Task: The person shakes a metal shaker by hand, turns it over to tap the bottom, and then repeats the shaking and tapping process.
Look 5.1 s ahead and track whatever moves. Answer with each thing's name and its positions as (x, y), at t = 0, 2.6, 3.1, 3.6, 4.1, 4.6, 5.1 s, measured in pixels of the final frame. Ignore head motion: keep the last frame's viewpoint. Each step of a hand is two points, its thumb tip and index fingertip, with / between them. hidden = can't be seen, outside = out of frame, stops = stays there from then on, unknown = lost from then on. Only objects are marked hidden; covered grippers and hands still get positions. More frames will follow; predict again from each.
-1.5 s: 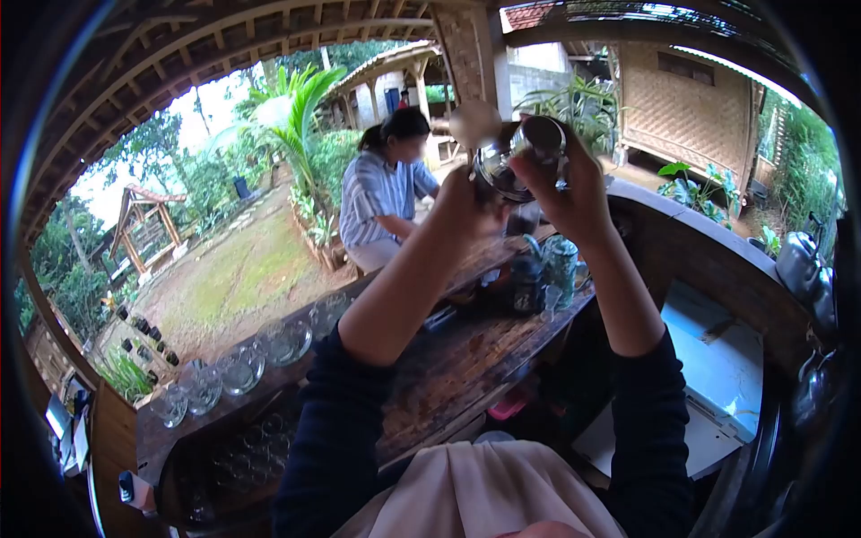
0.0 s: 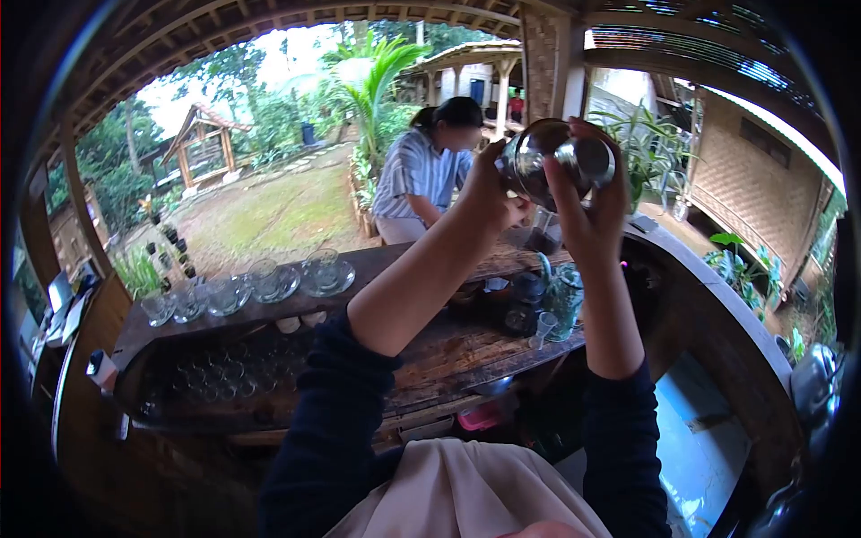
stainless steel cocktail shaker: (554, 163) (173, 344) (176, 349) (196, 347) (205, 350) (197, 341) (194, 353)
left hand: (505, 136)/(536, 138) (162, 321)/(173, 299) (161, 316)/(175, 303) (188, 322)/(204, 308) (192, 308)/(215, 291) (178, 316)/(200, 300) (180, 322)/(202, 304)
right hand: (545, 171)/(575, 131) (168, 365)/(154, 338) (172, 384)/(151, 355) (186, 358)/(171, 324) (201, 403)/(180, 378) (193, 378)/(179, 352) (192, 387)/(179, 371)

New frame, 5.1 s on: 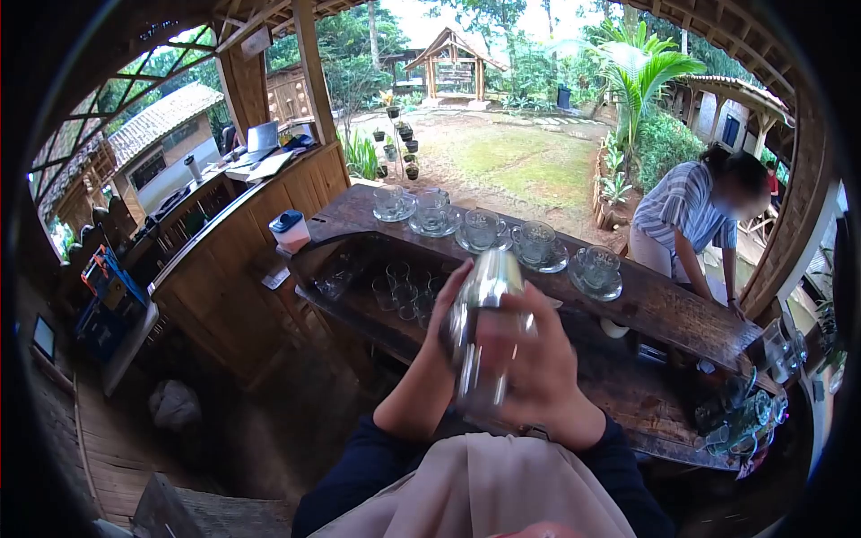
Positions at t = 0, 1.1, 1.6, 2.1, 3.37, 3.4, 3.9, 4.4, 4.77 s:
stainless steel cocktail shaker: (486, 323) (502, 346) (510, 376) (508, 380) (662, 272) (666, 283) (760, 319) (811, 387) hidden
left hand: (464, 264)/(504, 261) (474, 269)/(513, 253) (468, 276)/(523, 272) (463, 290)/(511, 252) (608, 236)/(638, 245) (616, 231)/(649, 244) (739, 284)/(758, 301) unknown
right hand: (480, 375)/(482, 356) (502, 403)/(490, 406) (511, 419)/(513, 395) (498, 474)/(506, 480) (654, 318)/(690, 264) (656, 341)/(694, 285) (751, 345)/(782, 308) unknown

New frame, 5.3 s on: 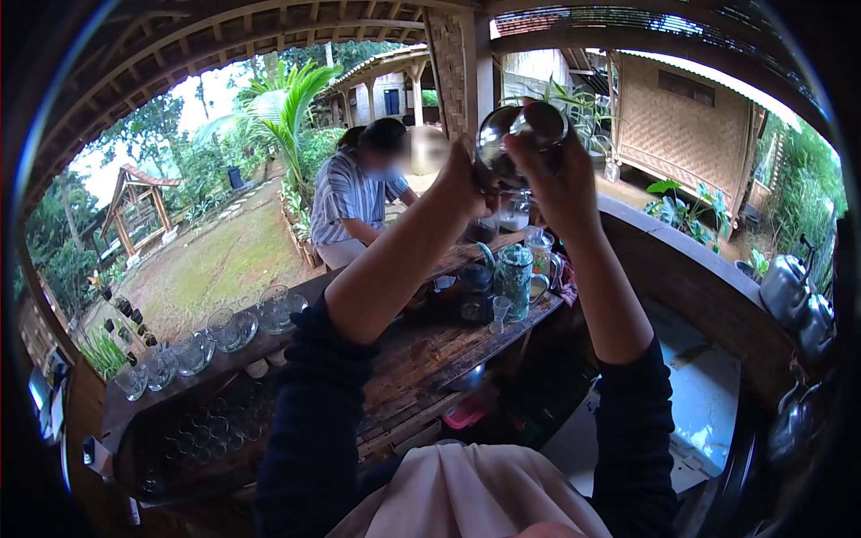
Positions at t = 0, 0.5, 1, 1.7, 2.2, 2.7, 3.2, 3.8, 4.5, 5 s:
stainless steel cocktail shaker: (518, 143) (513, 140) (494, 177) (375, 335) (270, 345) (210, 386) (171, 435) (166, 409) (151, 381) (148, 384)
left hand: (482, 138)/(507, 149) (472, 125)/(497, 129) (467, 141)/(486, 141) (315, 268)/(366, 197) (228, 293)/(237, 246) (170, 356)/(175, 297) (129, 396)/(122, 341) (138, 376)/(149, 355) (160, 384)/(166, 370) (153, 392)/(160, 377)
right hand: (502, 157)/(519, 119) (501, 158)/(528, 105) (488, 206)/(505, 147) (402, 409)/(384, 410) (288, 410)/(275, 413) (254, 460)/(231, 470) (219, 492)/(209, 509) (166, 441)/(143, 425) (139, 413)/(127, 377) (139, 419)/(130, 384)

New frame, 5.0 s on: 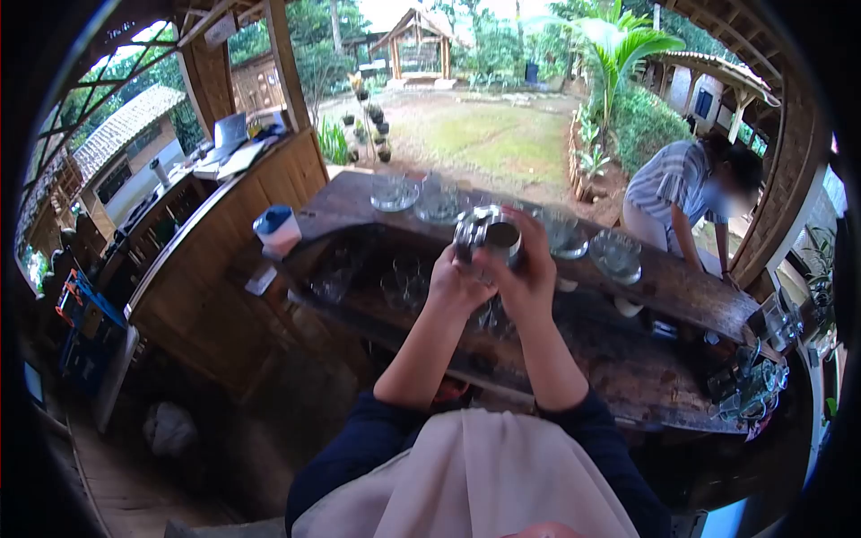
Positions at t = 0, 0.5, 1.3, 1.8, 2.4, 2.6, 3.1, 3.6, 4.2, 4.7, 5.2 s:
stainless steel cocktail shaker: (487, 238) (513, 220) (509, 282) (499, 280) (470, 283) (457, 245) (463, 235) (452, 246) (464, 253) (517, 226) (659, 213)
left hand: (459, 238)/(484, 231) (465, 226)/(489, 224) (481, 228)/(513, 212) (457, 220)/(489, 180) (439, 235)/(472, 212) (428, 226)/(460, 220) (421, 220)/(454, 214) (424, 239)/(449, 232) (430, 215)/(458, 198) (475, 188)/(515, 185) (611, 171)/(651, 179)
right hand: (473, 283)/(490, 234) (501, 258)/(522, 211) (497, 326)/(497, 312) (486, 351)/(488, 356) (457, 333)/(465, 315) (451, 279)/(461, 235) (449, 274)/(471, 221) (447, 263)/(462, 222) (453, 294)/(470, 249) (508, 265)/(534, 209) (663, 242)/(685, 200)

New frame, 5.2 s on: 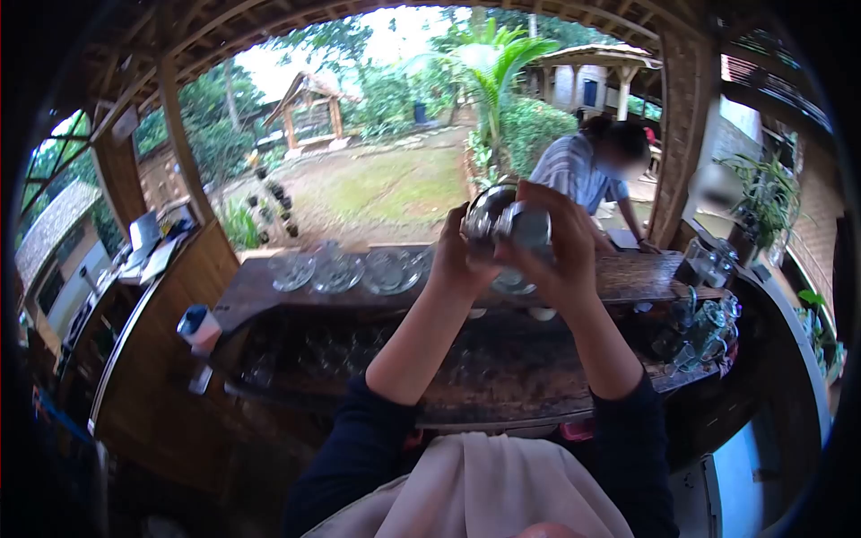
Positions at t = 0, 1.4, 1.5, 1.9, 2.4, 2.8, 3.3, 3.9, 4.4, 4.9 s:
stainless steel cocktail shaker: (504, 226) (803, 289) (806, 284) (808, 278) (791, 265) (794, 324) (803, 323) (688, 262) (630, 301) (534, 322)
left hand: (456, 202)/(497, 195) (783, 251)/(796, 267) (775, 257)/(788, 273) (799, 241)/(805, 257) (778, 258)/(780, 252) (800, 261)/(795, 238) (806, 256)/(810, 249) (662, 218)/(676, 226) (584, 265)/(618, 263) (477, 281)/(500, 261)
right hand: (504, 254)/(518, 206) (801, 319)/(819, 290) (806, 309)/(821, 278) (808, 299)/(826, 279) (795, 286)/(815, 262) (787, 354)/(813, 337) (796, 365)/(812, 347) (717, 303)/(734, 275) (653, 344)/(664, 317) (556, 369)/(554, 318)

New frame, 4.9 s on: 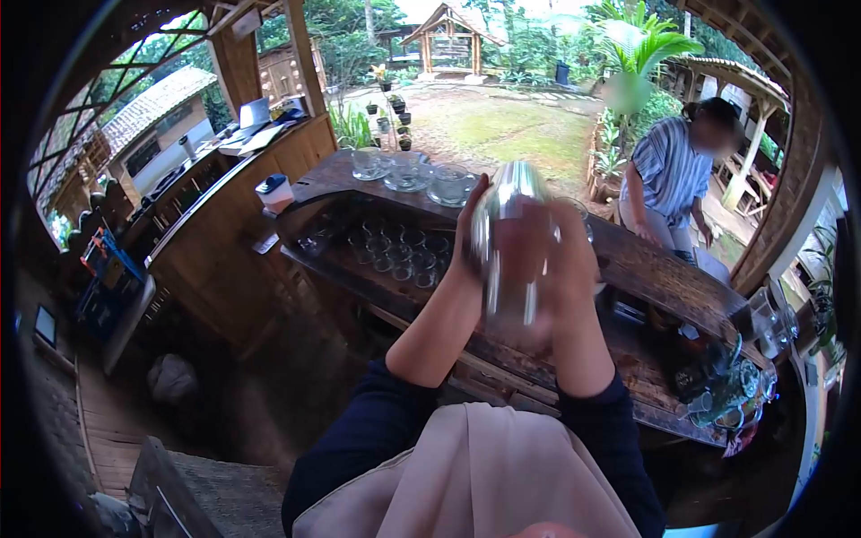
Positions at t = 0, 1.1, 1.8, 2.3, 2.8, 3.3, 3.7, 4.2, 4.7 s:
stainless steel cocktail shaker: (514, 239) (393, 187) (385, 233) (335, 248) (331, 224) (402, 175) (538, 139) (719, 209) (818, 286)
left hand: (480, 188)/(515, 182) (380, 180)/(393, 168) (355, 193)/(385, 178) (315, 210)/(334, 188) (320, 196)/(342, 181) (388, 151)/(415, 137) (518, 129)/(545, 126) (701, 175)/(729, 188) (807, 247)/(821, 262)
right hand: (502, 282)/(519, 232) (380, 217)/(385, 178) (379, 273)/(375, 244) (343, 311)/(322, 299) (326, 251)/(312, 219) (392, 205)/(386, 165) (517, 154)/(522, 115) (704, 220)/(741, 182) unknown

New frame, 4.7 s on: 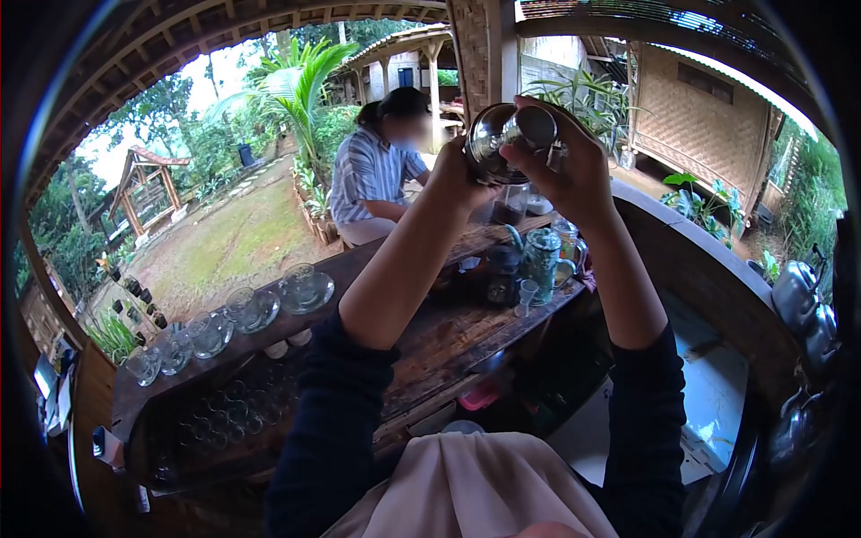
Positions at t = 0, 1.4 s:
right hand: (513, 166)/(523, 109) (512, 167)/(536, 123)

